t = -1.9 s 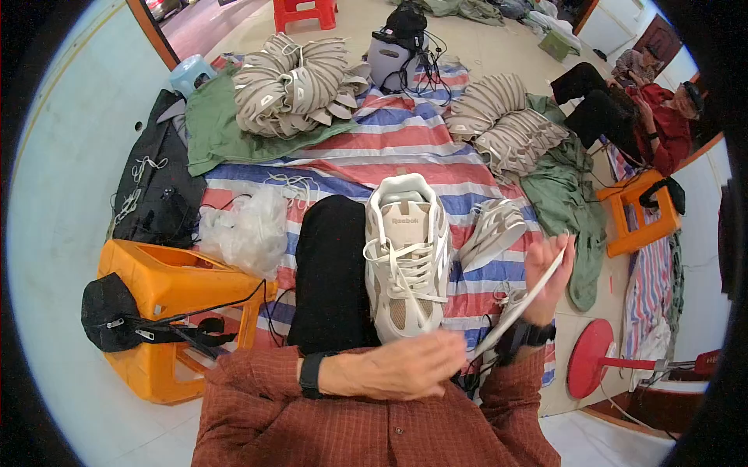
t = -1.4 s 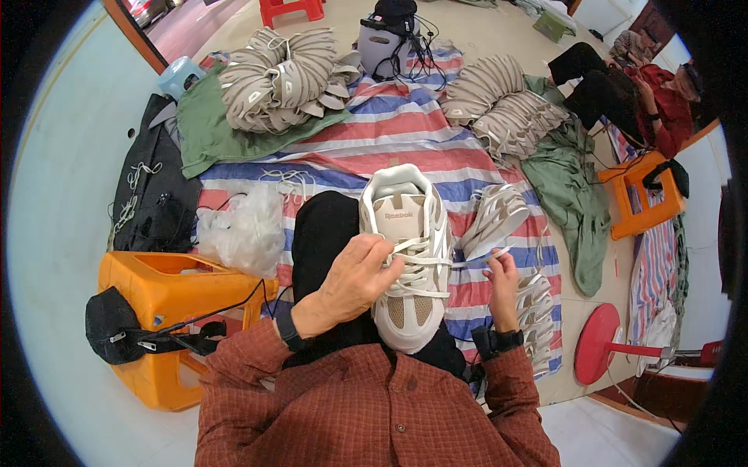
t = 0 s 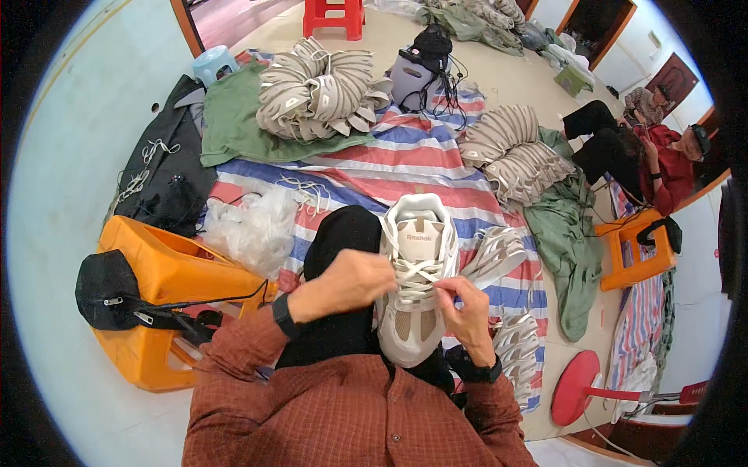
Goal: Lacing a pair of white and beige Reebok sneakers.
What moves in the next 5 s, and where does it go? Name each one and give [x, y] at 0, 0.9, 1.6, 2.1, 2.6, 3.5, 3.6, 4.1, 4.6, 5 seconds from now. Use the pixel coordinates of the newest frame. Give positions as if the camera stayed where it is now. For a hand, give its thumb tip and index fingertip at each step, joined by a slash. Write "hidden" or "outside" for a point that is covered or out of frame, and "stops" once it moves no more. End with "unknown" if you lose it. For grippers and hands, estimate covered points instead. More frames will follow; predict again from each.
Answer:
white shoelace: [416, 276] [416, 283] [410, 286] [412, 284] [431, 282] [434, 274] [421, 277] [414, 274] [413, 278] [411, 283]
left hand: [395, 289]/[390, 282] [396, 289]/[407, 278] [365, 345]/[367, 340] [361, 373]/[356, 365] [411, 294]/[412, 287] [416, 290]/[417, 283] [405, 337]/[412, 326] [293, 117]/[282, 105] [395, 231]/[395, 224] [411, 265]/[413, 256]
right hand: [440, 291]/[441, 283] [435, 381]/[455, 373] [408, 374]/[416, 366] [402, 367]/[406, 361] [430, 403]/[426, 394] [458, 275]/[458, 264] [454, 274]/[452, 262] [445, 280]/[445, 264] [432, 270]/[435, 264] [420, 288]/[428, 286]

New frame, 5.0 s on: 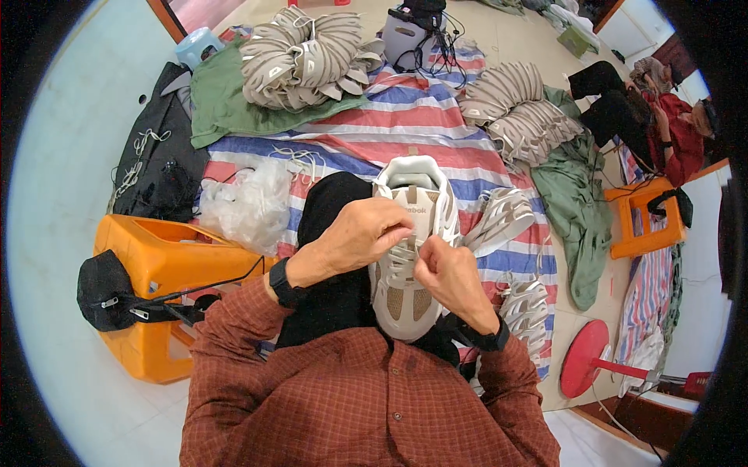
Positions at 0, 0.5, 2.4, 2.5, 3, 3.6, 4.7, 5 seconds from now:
white shoelace: [407, 255] [439, 249] [411, 260] [413, 256] [412, 249] [401, 240] [415, 251] [410, 247]
left hand: [406, 235]/[407, 225] [433, 262]/[415, 247] [380, 380]/[373, 364] [372, 380]/[367, 366] [371, 83]/[372, 78] [391, 243]/[390, 238] [404, 257]/[410, 244] [411, 291]/[406, 284]
right hand: [418, 259]/[426, 257] [392, 299]/[411, 280] [426, 289]/[424, 281] [405, 337]/[413, 332] [510, 172]/[510, 162] [406, 251]/[410, 241] [425, 264]/[430, 266] [425, 269]/[431, 271]

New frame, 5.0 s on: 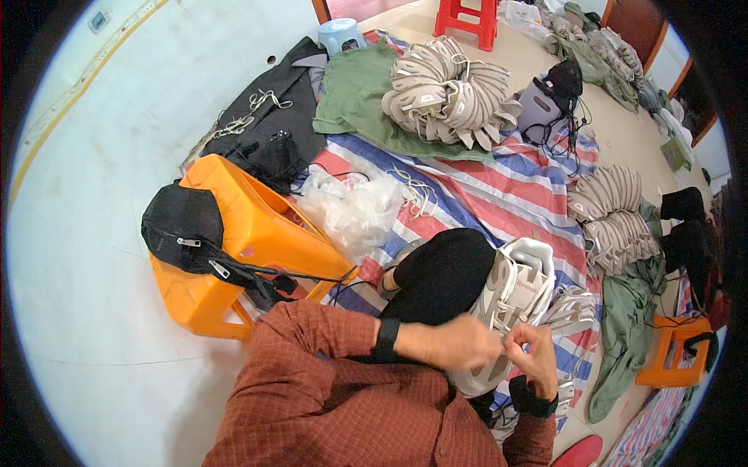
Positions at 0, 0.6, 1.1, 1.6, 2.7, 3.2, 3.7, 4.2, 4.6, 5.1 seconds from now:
white shoelace: [504, 318] [502, 326] [505, 328] [503, 323] [502, 321] [500, 320] [485, 309] [499, 320] [476, 316] [505, 326]
left hand: [488, 355]/[487, 347] [485, 354]/[486, 347] [475, 340]/[479, 337] [421, 446]/[429, 441] [343, 209]/[330, 203] [445, 274]/[452, 246] [473, 302]/[482, 284] [491, 320]/[495, 314] [488, 362]/[490, 359] [488, 303]/[501, 297]
right hand: [507, 341]/[511, 344] [461, 397]/[474, 391] [467, 393]/[479, 396] [453, 347]/[461, 352] [540, 322]/[538, 316] [517, 315]/[521, 309] [499, 306]/[506, 301] [504, 333]/[505, 331] [489, 311]/[500, 314] [497, 381]/[507, 385]

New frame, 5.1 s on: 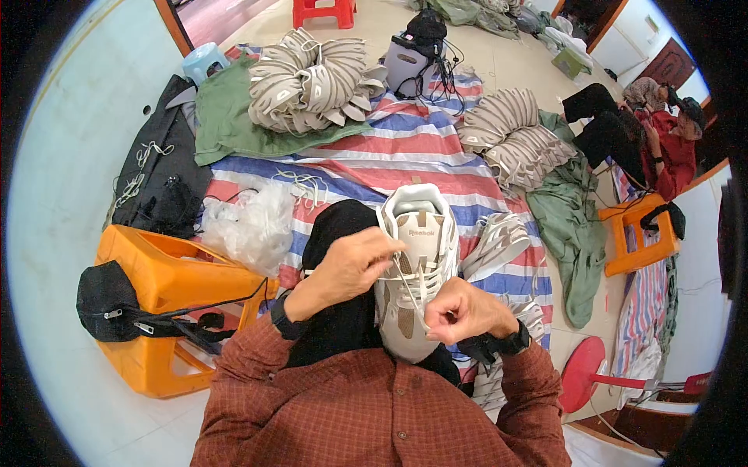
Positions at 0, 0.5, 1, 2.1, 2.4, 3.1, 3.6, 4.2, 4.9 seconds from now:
white shoelace: [413, 278] [415, 283] [410, 279] [430, 277] [436, 280] [429, 275] [421, 276] [423, 280] [425, 285]
left hand: [388, 263]/[398, 252] [401, 373]/[398, 366] [388, 404]/[369, 394] [217, 212]/[211, 191] [360, 238]/[368, 205] [444, 304]/[441, 290] [341, 116]/[358, 125] [423, 250]/[423, 246] [429, 447]/[410, 425]
right hand: [427, 335]/[443, 335] [436, 272]/[434, 267] [431, 262]/[435, 258] [458, 306]/[458, 314] [570, 376]/[545, 373] [639, 247]/[573, 239] [458, 263]/[455, 252] [450, 324]/[461, 315] [448, 306]/[443, 289]

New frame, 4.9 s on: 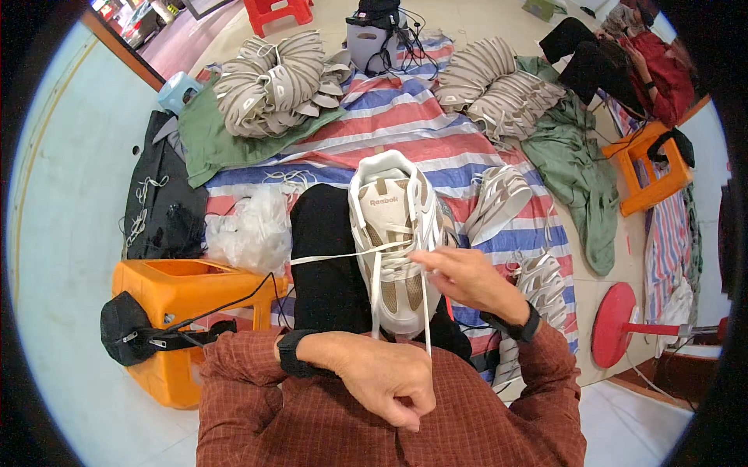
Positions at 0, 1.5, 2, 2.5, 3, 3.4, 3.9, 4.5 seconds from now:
white shoelace: [394, 257] [391, 251] [391, 257] [416, 243] [416, 285] [393, 261] stops
left hand: [414, 431]/[395, 407] [363, 251]/[354, 239] [366, 159]/[343, 171] [422, 255]/[417, 246] [439, 270]/[416, 268] [469, 417]/[456, 402] [395, 275]/[389, 266] [382, 270]/[369, 271]
right hand: [432, 275]/[423, 258] [420, 254]/[420, 247] [416, 247]/[419, 242] [438, 276]/[440, 273] [454, 375]/[467, 364] [414, 263]/[428, 264] [503, 343]/[519, 347] [435, 294]/[436, 278]

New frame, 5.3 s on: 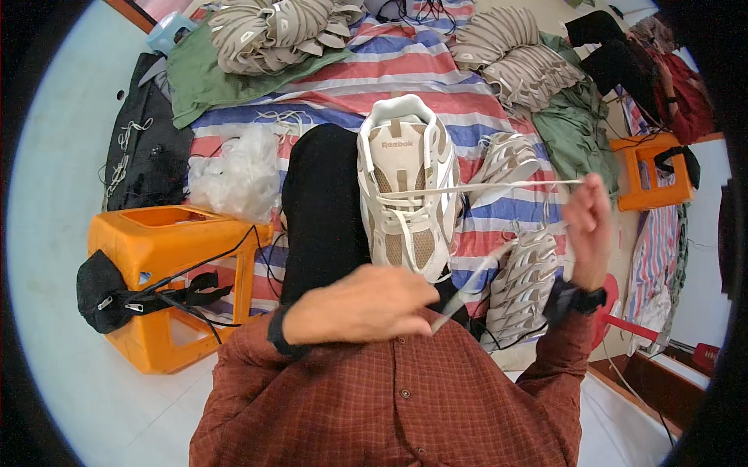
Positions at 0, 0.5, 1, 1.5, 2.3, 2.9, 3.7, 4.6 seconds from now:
left hand: [424, 333]/[430, 299] [374, 215]/[373, 206] [380, 213]/[379, 206] [386, 215]/[385, 208] [366, 197]/[366, 191] [388, 215]/[393, 205] [405, 298]/[395, 284] [450, 348]/[430, 336]
right hand: [598, 188]/[588, 183] [439, 247]/[452, 233] [448, 211]/[450, 218] [504, 163]/[502, 163] [406, 211]/[408, 201] [419, 227]/[425, 227] [410, 256]/[431, 252] [390, 229]/[411, 224]

